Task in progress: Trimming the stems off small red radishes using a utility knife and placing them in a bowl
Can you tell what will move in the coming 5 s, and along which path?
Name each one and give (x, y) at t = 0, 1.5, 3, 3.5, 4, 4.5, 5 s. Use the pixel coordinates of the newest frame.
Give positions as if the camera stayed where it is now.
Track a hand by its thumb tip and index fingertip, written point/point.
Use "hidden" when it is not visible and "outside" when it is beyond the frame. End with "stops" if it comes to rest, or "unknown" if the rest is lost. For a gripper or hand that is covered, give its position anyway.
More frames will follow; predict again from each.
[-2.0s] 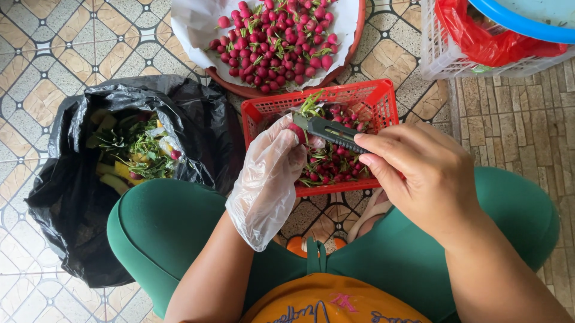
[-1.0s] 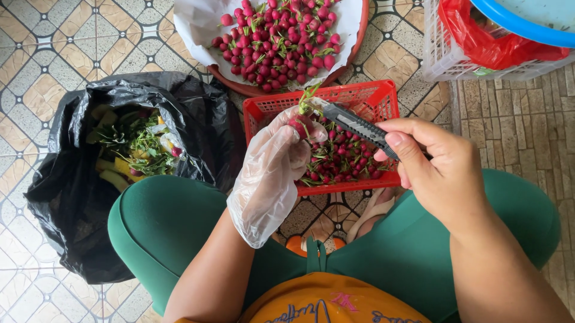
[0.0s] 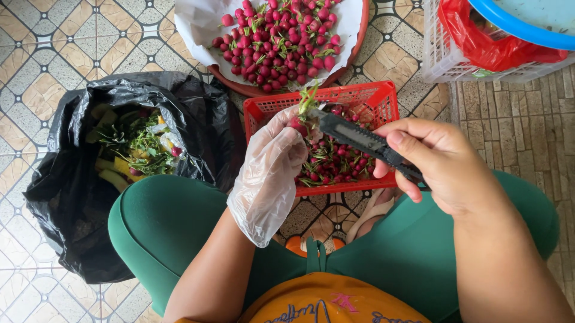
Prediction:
black utility knife: (364, 141) (342, 131) (381, 126) (363, 134) (351, 131) (354, 131) (380, 123)
small red radish with green stem: (299, 125) (287, 114) (280, 122) (287, 121) (290, 122) (284, 134) (269, 125)
left hand: (294, 128)/(306, 112) (284, 118)/(285, 109) (263, 113)/(285, 126) (281, 121)/(296, 112) (283, 121)/(305, 107) (281, 135)/(305, 112) (266, 124)/(303, 105)
right hand: (394, 136)/(376, 138) (368, 153)/(367, 140) (396, 144)/(397, 131) (388, 153)/(386, 142) (372, 154)/(373, 143) (375, 152)/(374, 142) (397, 141)/(398, 133)

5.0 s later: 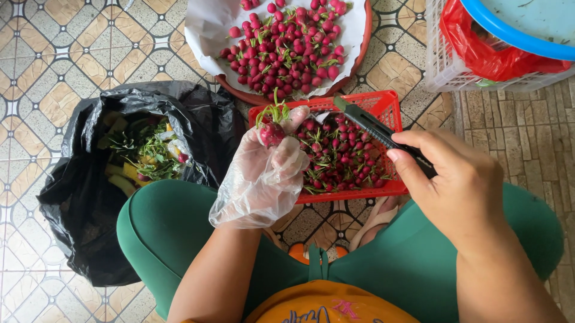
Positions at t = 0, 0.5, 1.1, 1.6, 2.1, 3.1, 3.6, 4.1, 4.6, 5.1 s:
black utility knife: (379, 131) (353, 143) (344, 148) (337, 147) (330, 146) (323, 146) (337, 135) (343, 137) (371, 130) (360, 137)
small red radish with green stem: (271, 133) (279, 132) (290, 132) (288, 132) (286, 132) (284, 135) (289, 129) (294, 130) (295, 135) (299, 134)
left hand: (269, 132)/(304, 114) (277, 130)/(291, 124) (278, 126)/(299, 131) (273, 128)/(299, 143) (274, 128)/(289, 141) (271, 132)/(295, 142) (278, 122)/(293, 137) (287, 133)/(297, 124) (297, 135)/(307, 113) (306, 137)/(307, 115)
right hand: (395, 149)/(397, 141) (384, 165)/(381, 152) (370, 165)/(368, 153) (358, 166)/(359, 155) (352, 166)/(352, 154) (348, 169)/(348, 157) (361, 157)/(361, 148) (365, 157)/(364, 149) (399, 146)/(397, 136) (392, 144)/(380, 138)

